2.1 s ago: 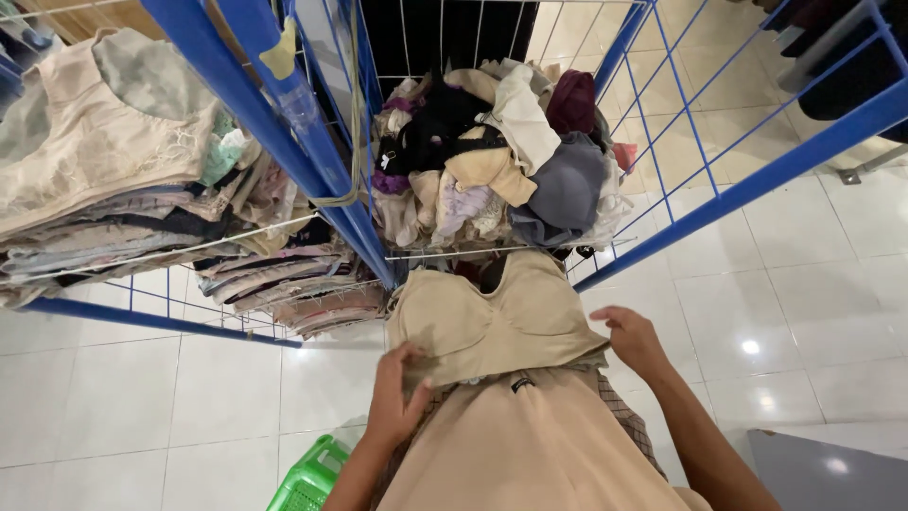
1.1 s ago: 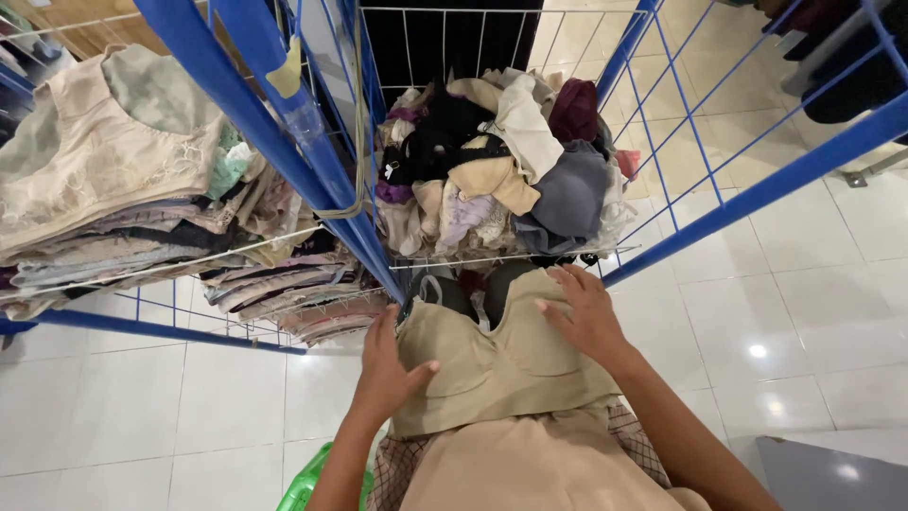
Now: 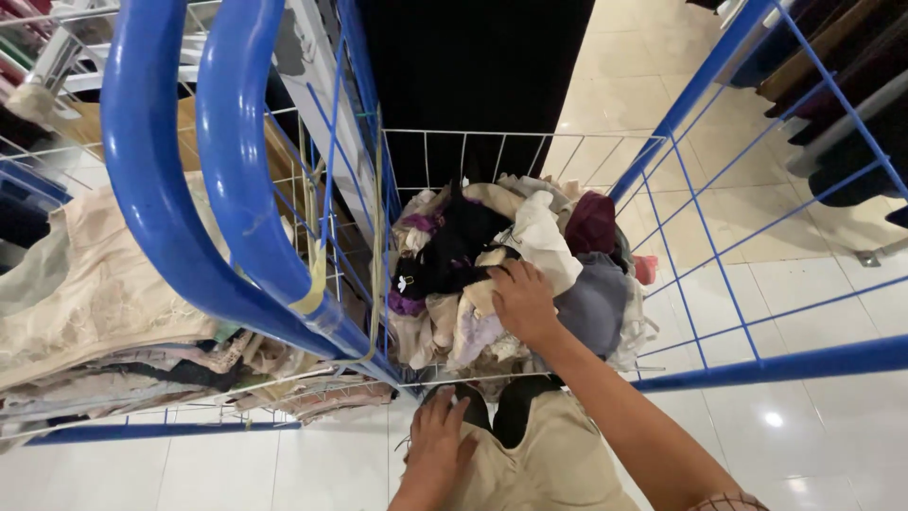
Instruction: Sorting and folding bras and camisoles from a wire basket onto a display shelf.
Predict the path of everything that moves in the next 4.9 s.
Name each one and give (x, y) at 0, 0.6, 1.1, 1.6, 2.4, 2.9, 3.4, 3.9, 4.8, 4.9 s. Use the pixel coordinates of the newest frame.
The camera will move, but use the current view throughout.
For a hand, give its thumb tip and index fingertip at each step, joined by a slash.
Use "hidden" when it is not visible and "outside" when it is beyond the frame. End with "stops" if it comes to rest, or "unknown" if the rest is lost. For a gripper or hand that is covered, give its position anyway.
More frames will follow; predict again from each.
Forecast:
black bra with red embroidery: (457, 241) (499, 194) (506, 312) (526, 422) (521, 444) (511, 496) outside (509, 505) (522, 504) (522, 504)
white bandeau bra: (542, 238) (542, 238) (542, 238) (542, 238) (542, 238) (542, 238) (542, 238) (542, 238) (549, 202) (547, 196)
left hand: (476, 436)/(462, 397) (462, 422)/(457, 394) (501, 390)/(444, 344) (480, 451)/(469, 397) (413, 487)/(426, 456) outside outside/(461, 502) outside/(482, 480) (463, 447)/(463, 418) (461, 445)/(462, 414)
right hand: (494, 293)/(492, 271) (545, 148)/(534, 134) (602, 319)/(569, 299) (624, 470)/(647, 411) (655, 452)/(635, 411) (622, 510)/(596, 465) outside/(614, 459) (537, 506)/(540, 459) (589, 185)/(580, 183) (599, 174)/(586, 171)

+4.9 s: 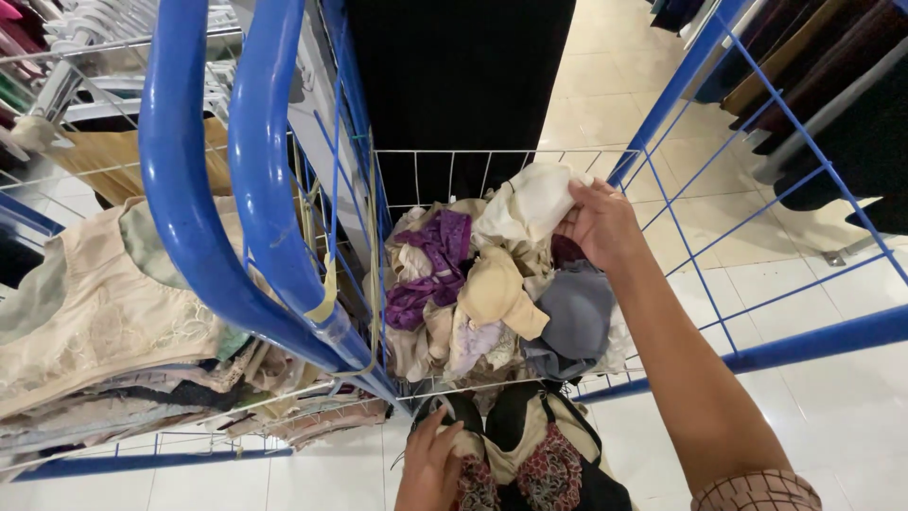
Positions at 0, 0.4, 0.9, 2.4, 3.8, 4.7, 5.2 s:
white bandeau bra: (528, 206) (505, 377) (518, 454) (511, 475) (512, 466) (508, 502) (511, 507)
left hand: (457, 454)/(456, 423) (498, 418)/(469, 364) (478, 433)/(482, 412) outside/(488, 464) outside outside outside/(478, 492)
right hand: (575, 185)/(563, 183) (544, 342)/(528, 334) (554, 447)/(552, 390) (523, 469)/(559, 415) (621, 483)/(601, 468) outside/(597, 487) (547, 510)/(550, 463)

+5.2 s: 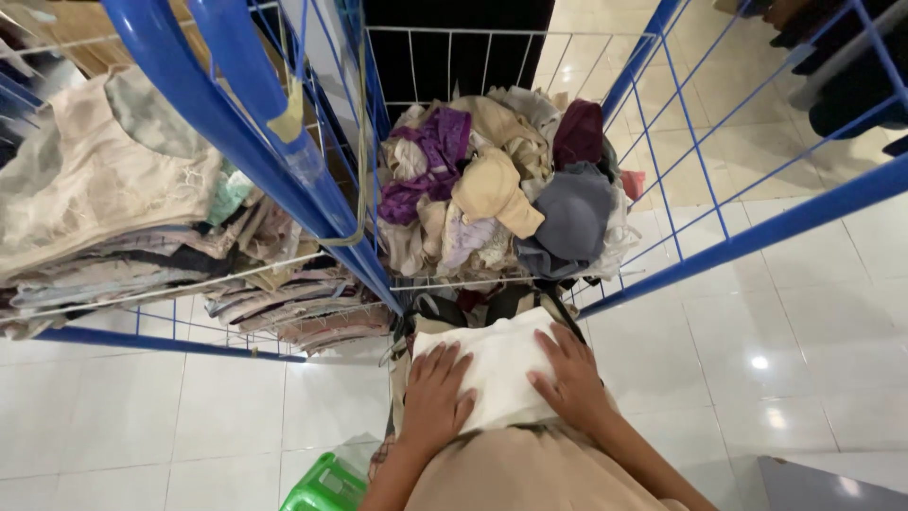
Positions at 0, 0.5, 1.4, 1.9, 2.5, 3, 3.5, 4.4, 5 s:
cream padded bra: (494, 192) (494, 192) (476, 185) (471, 235) (484, 198) (500, 255) (500, 366) stops
left hand: (472, 392)/(467, 355) (448, 342)/(440, 311) (442, 280)/(427, 251) (441, 274)/(430, 242) (404, 245)/(399, 207) (377, 306)/(387, 275) (420, 417)/(436, 377) (476, 384)/(447, 338) (472, 380)/(444, 339)
right hand: (530, 375)/(537, 336) (530, 273)/(536, 251) (451, 270)/(454, 261) (487, 266)/(474, 243) (574, 208)/(565, 167) (627, 251)/(615, 224) (604, 374)/(580, 342) (471, 349)/(460, 328) (480, 352)/(474, 330)

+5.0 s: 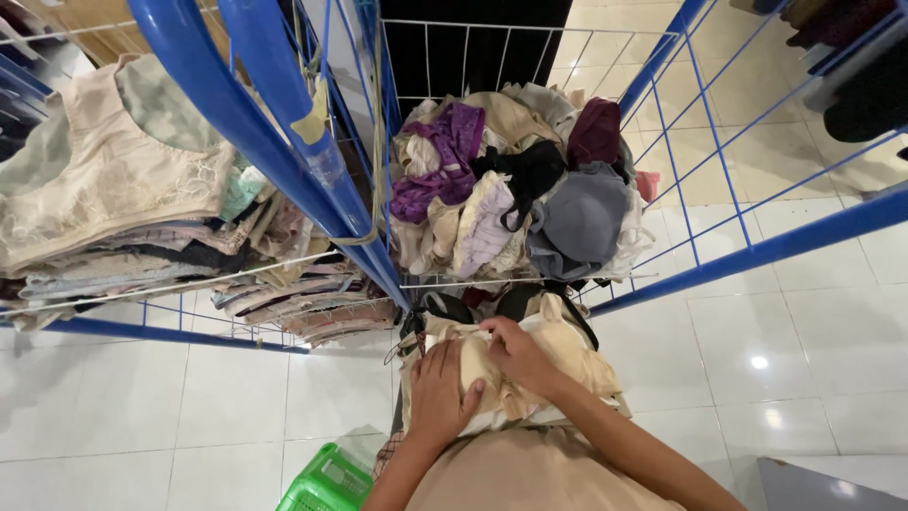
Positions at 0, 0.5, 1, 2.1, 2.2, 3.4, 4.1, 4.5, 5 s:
slate gray bra: (577, 221) (577, 221) (576, 218) (552, 220) (542, 250) (509, 374) (505, 366) stops
lavender ruffled bra: (484, 223) (484, 223) (484, 223) (484, 223) (484, 223) (484, 223) (484, 223) (479, 213) (489, 202)
left hand: (482, 380)/(454, 339) (478, 377)/(450, 333) (464, 357)/(441, 320) (411, 302)/(408, 251) (401, 317)/(411, 266) (477, 399)/(453, 349) (410, 362)/(394, 325) (458, 290)/(451, 266) (469, 268)/(458, 234)
right hand: (488, 352)/(483, 330) (546, 308)/(546, 290) (599, 227)/(612, 232) (610, 242)/(604, 211) (613, 255)/(607, 227) (545, 365)/(565, 323) (568, 303)/(573, 282) (490, 224)/(504, 194) (509, 181)/(523, 191)

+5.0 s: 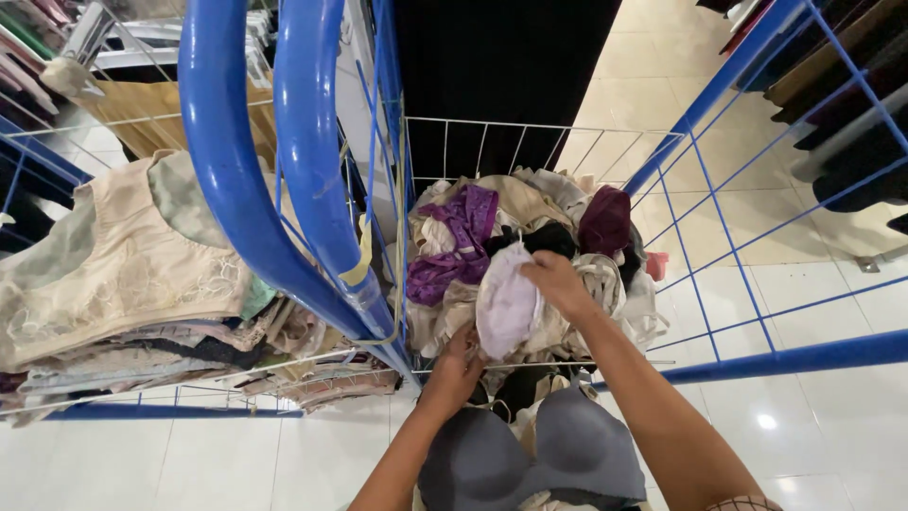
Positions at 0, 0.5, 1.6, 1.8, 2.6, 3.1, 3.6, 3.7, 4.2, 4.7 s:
lavender ruffled bra: (506, 299) (492, 295) (510, 336) (512, 334) (583, 403) (522, 378) (557, 398) (546, 389) (536, 484) outside
left hand: (482, 358)/(471, 321) (506, 352)/(457, 295) (467, 374)/(458, 312) (446, 380)/(443, 320) (410, 359)/(404, 328) (452, 354)/(450, 324) (470, 378)/(464, 333) (453, 375)/(438, 333) (435, 491)/(454, 464) outside/(464, 492)
right hand: (521, 268)/(534, 278) (486, 306)/(484, 282) (507, 271)/(565, 220) (557, 245)/(573, 234) (669, 298)/(629, 293) (535, 316)/(521, 306) (536, 349)/(568, 318) (580, 340)/(590, 310) (620, 456)/(599, 436) (632, 486)/(612, 453)

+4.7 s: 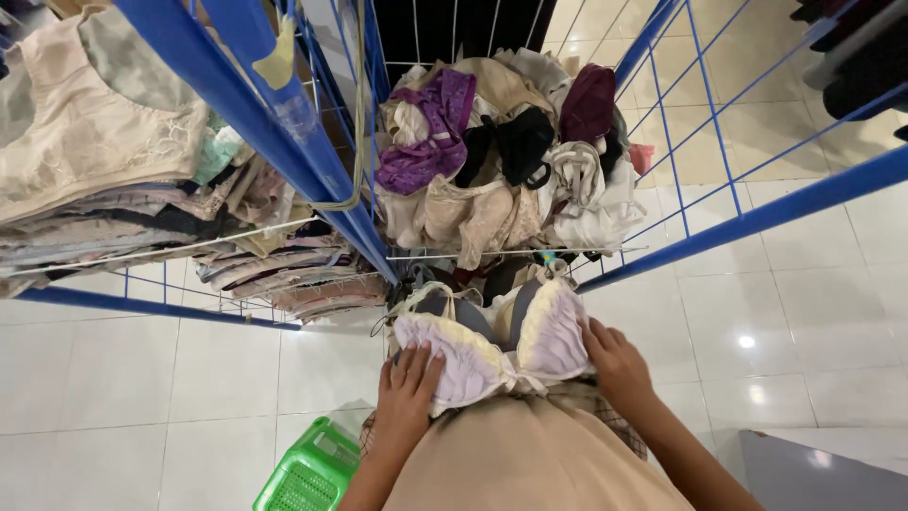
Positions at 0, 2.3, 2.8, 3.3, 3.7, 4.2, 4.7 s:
slate gray bra: (497, 315) hidden hidden (378, 81) hidden outside hidden
lavender ruffled bra: (497, 348) hidden hidden (517, 209) outside outside outside
right hand: (598, 348)/(582, 318) (544, 126)/(527, 102) (566, 80)/(542, 45) outside outside outside outside

